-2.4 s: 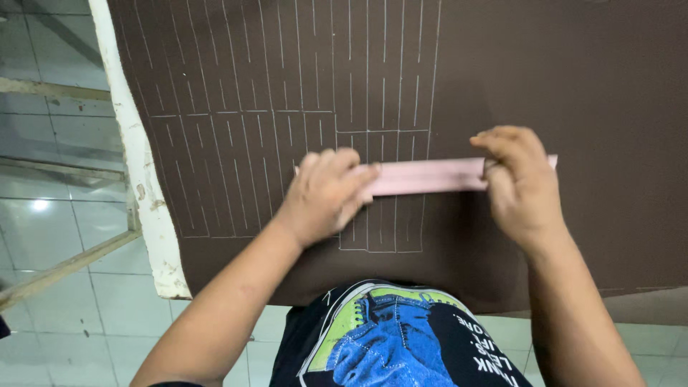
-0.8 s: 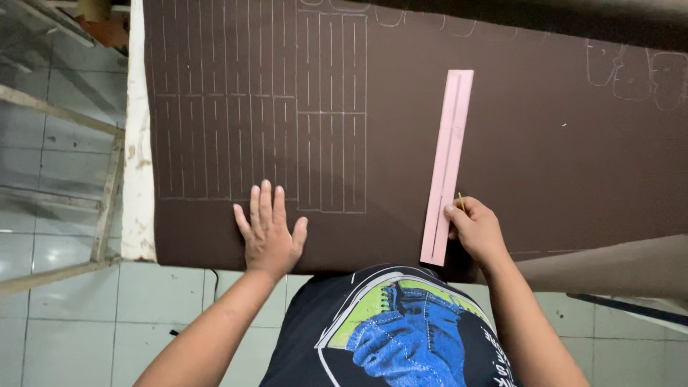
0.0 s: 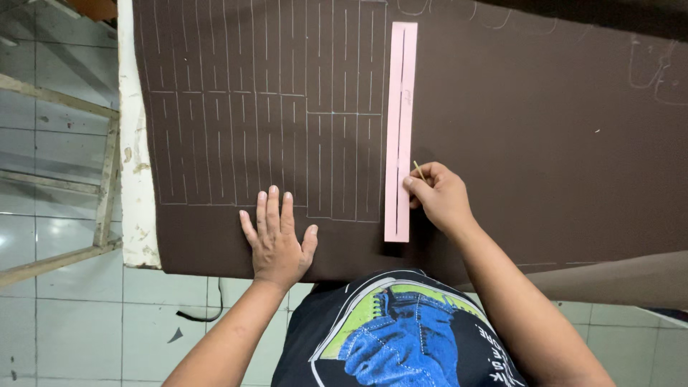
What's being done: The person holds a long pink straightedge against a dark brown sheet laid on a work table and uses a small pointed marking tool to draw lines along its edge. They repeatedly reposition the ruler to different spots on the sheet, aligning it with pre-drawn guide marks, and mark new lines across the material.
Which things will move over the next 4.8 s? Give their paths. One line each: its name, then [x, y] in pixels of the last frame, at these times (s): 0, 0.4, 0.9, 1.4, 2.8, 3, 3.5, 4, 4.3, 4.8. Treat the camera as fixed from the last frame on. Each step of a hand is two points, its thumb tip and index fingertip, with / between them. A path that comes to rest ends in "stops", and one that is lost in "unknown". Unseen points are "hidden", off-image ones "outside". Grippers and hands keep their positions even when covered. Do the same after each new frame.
thin yellowish marking tool: [419, 171] [415, 170] [415, 174] [417, 177] [420, 181] [413, 190] hidden hidden hidden [406, 206]
left hand: [313, 228]/[285, 193] [314, 219]/[294, 188] [373, 119]/[386, 90] [396, 112]/[402, 65] [404, 118]/[412, 73] [405, 115]/[413, 71] [391, 101]/[410, 66] [399, 112]/[408, 70] [388, 102]/[408, 70] [402, 114]/[409, 72]
right hand: [407, 179]/[408, 179] [402, 176]/[403, 176] [402, 180]/[403, 180] [404, 183]/[406, 182] [406, 187]/[412, 180] [399, 222]/[413, 182] [390, 245]/[408, 190] stops

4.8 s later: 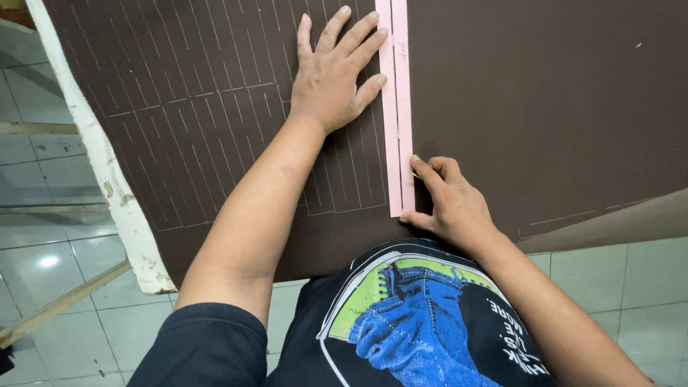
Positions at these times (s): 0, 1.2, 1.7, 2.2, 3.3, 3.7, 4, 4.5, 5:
long pink slotted straightedge: [397, 89] [394, 88] [395, 94] [396, 93] [394, 109] [382, 110] [403, 107] [483, 88] [494, 81]
thin yellowish marking tool: [415, 175] [414, 179] [414, 188] [413, 187] [425, 189] [408, 193] [432, 180] [500, 169] [409, 40]
left hand: [391, 75]/[390, 21] [387, 30]/outside [387, 24]/outside [383, 11]/outside outside outside outside outside [388, 65]/[378, 9]
right hand: [405, 220]/[415, 160] [406, 220]/[412, 161] [406, 226]/[410, 168] [406, 225]/[410, 169] [411, 210]/[421, 166] [397, 206]/[396, 199] [419, 188]/[417, 188] [489, 169]/[489, 168] [421, 37]/outside

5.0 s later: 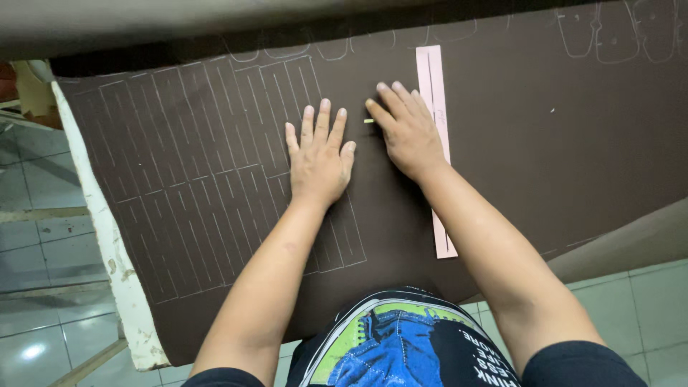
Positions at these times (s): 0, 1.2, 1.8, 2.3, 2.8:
long pink slotted straightedge: [442, 148] [442, 148] [414, 160] [367, 177] [361, 174]
right hand: [379, 118]/[361, 90] [370, 107]/[362, 79] [382, 124]/[409, 89] [352, 131]/[353, 102] [364, 151]/[353, 112]

